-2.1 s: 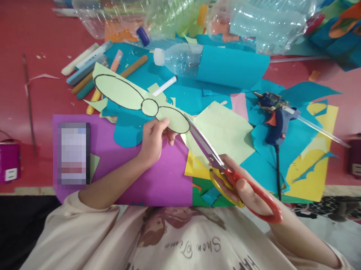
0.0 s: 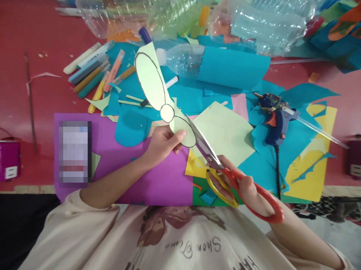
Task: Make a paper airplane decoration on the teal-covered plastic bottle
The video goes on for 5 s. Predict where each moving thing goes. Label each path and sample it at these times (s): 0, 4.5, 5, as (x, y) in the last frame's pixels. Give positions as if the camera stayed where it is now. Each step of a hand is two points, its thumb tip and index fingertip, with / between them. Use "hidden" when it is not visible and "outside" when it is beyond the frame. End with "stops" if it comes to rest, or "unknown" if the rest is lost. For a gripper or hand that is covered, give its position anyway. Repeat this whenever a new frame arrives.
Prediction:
light green paper propeller cutout: (167, 113) (180, 119) (181, 119)
left hand: (193, 131)/(179, 145) (186, 130)/(171, 144) (184, 128)/(171, 144)

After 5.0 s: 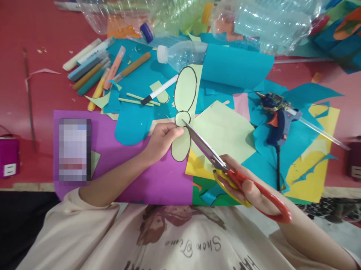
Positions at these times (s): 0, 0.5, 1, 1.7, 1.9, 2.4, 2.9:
light green paper propeller cutout: (182, 119) (181, 120) (183, 121) (182, 126) stops
scissors with red and yellow handles: (222, 166) (219, 164) (215, 163) (211, 159) (211, 159) (215, 162) hidden
left hand: (185, 127)/(171, 143) (180, 121)/(173, 138) (183, 124)/(175, 147) (195, 133)/(188, 146) (195, 133)/(189, 147) (191, 132)/(189, 147) (187, 131)/(182, 147)

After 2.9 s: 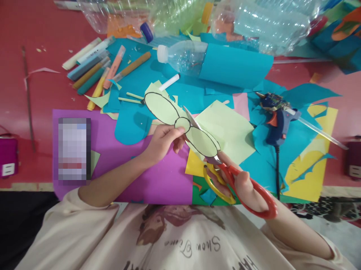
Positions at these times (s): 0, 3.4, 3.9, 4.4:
light green paper propeller cutout: (182, 124) (181, 131) (185, 135) (185, 136)
left hand: (187, 130)/(182, 146) (181, 120)/(171, 136) (186, 126)/(176, 142) (189, 126)/(176, 142)

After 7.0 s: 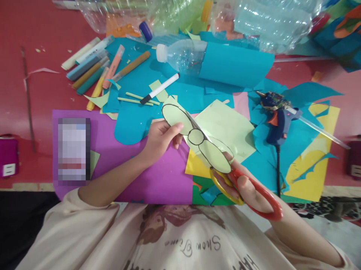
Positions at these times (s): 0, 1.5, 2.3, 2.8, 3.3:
light green paper propeller cutout: (196, 137) (196, 150) (194, 151) (191, 152) (185, 152)
scissors with red and yellow handles: (227, 170) hidden (220, 162) stops
left hand: (184, 124)/(179, 142) (193, 133)/(181, 150) (194, 133)/(183, 148) (187, 133)/(181, 146) (184, 125)/(175, 140)

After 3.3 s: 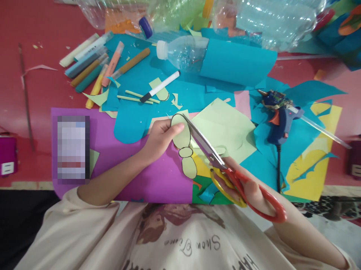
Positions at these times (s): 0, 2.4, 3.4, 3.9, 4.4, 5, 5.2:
light green paper propeller cutout: (186, 151) (174, 158) (164, 155) hidden hidden (183, 136) (184, 133)
scissors with red and yellow handles: (221, 164) hidden hidden (222, 118) (211, 101) stops
white marker with black cap: (160, 87) (160, 87) (160, 87) (160, 87) (151, 80) (138, 66) (138, 66)
left hand: (184, 124)/(176, 139) (190, 136)/(173, 142) (190, 142)/(177, 146) unknown

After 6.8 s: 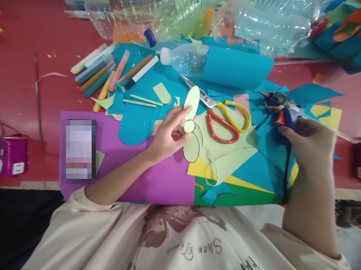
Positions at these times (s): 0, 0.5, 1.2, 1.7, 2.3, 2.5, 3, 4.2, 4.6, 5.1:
light green paper propeller cutout: (190, 126) (190, 126) (188, 122) (186, 119) (177, 106) (175, 109) (170, 116) (183, 118) (187, 122) (188, 123)
dark blue hot glue gun: (286, 112) (310, 112) (305, 105) (242, 116) (250, 105) (250, 105) (250, 104) (250, 106) (239, 116) (228, 127)
left hand: (191, 134)/(196, 109) (191, 135)/(196, 109) (192, 133)/(192, 105) (191, 134)/(190, 104) (187, 121)/(182, 107) (181, 115)/(171, 115) (175, 114)/(172, 114) (190, 127)/(187, 109) (194, 133)/(192, 109) (193, 136)/(194, 107)
right hand: (275, 129)/(290, 126) (282, 130)/(306, 118) (270, 125)/(278, 117) (229, 128)/(226, 134) (245, 115)/(234, 127) (245, 115)/(234, 126) (245, 115)/(235, 127) (245, 117)/(235, 128) (226, 129)/(225, 139) (213, 140)/(219, 146)

